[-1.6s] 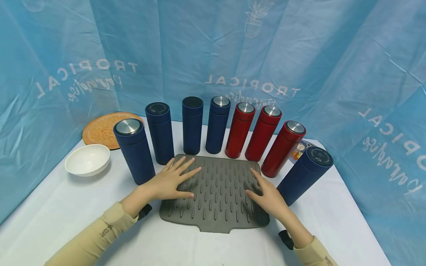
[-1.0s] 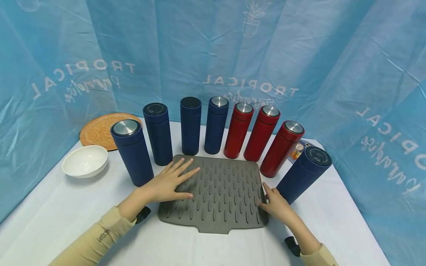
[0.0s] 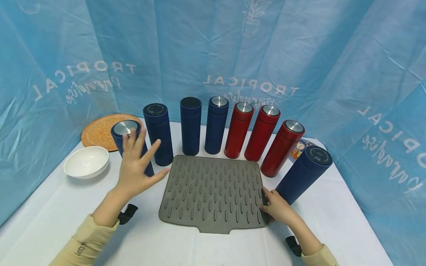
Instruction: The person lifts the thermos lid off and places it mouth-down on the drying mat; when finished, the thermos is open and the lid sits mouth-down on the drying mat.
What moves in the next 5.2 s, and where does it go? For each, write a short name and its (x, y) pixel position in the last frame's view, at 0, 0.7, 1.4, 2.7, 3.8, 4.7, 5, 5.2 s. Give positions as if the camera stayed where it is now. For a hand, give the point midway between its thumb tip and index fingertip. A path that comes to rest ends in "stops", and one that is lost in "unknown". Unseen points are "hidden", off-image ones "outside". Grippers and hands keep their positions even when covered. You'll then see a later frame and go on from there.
blue thermos body: (136, 160) (136, 160) (136, 160) (172, 164) (179, 173) (183, 177) stops
blue thermos lid with steel top: (126, 130) (126, 130) (126, 131) (192, 149) (217, 171) (225, 180) stops
left hand: (161, 156) (124, 140) (133, 149) (179, 159) (196, 172) (206, 179) stops
right hand: (256, 198) (257, 198) (256, 197) (256, 198) (242, 172) (222, 172) (219, 174) (219, 174)

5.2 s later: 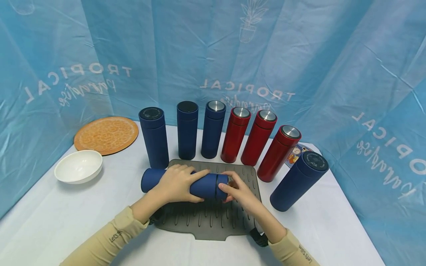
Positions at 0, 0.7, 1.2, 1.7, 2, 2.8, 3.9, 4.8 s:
right hand: (216, 179) (216, 181) (216, 185) (215, 187) (215, 189) (222, 175) (221, 181) (218, 184)

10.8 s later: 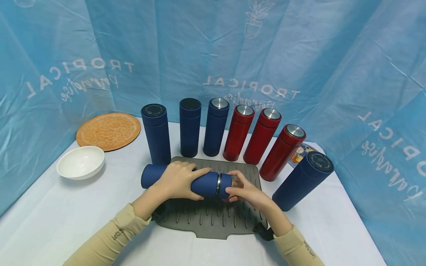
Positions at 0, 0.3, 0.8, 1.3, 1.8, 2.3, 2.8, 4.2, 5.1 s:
blue thermos body: (180, 180) (180, 180) (180, 181) (179, 181) (174, 176) (168, 165) (152, 165) (140, 165) (140, 164)
blue thermos lid with steel top: (226, 185) (226, 185) (226, 186) (230, 185) (232, 182) (232, 184) (233, 185) (228, 182) (213, 167)
left hand: (203, 183) (203, 183) (203, 183) (201, 182) (192, 175) (172, 159) (152, 152) (135, 148) (136, 148)
right hand: (222, 180) (221, 184) (224, 176) (227, 175) (230, 173) (231, 175) (230, 176) (225, 174) (207, 164)

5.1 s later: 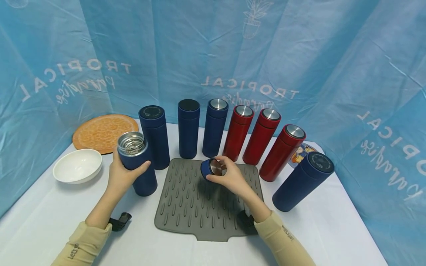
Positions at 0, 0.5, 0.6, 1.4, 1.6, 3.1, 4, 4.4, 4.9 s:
blue thermos lid with steel top: (212, 168) (204, 163) (203, 163) (190, 164) (189, 164) (180, 170) stops
right hand: (207, 166) (198, 161) (196, 161) (183, 163) (183, 163) (175, 169) (188, 162) (203, 164) (221, 169)

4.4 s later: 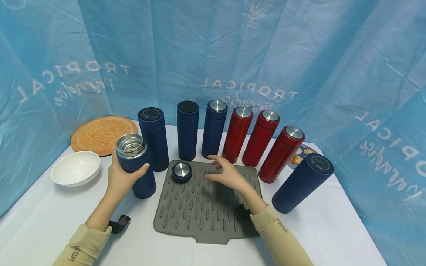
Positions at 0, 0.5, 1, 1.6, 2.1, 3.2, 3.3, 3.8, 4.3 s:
left hand: (133, 154) (133, 154) (133, 154) (132, 154) (132, 154) (125, 148) (119, 145) (164, 158) (176, 144)
right hand: (202, 165) (220, 170) (233, 178) (244, 185) (248, 194) (256, 203) (256, 203) (252, 202) (251, 203)

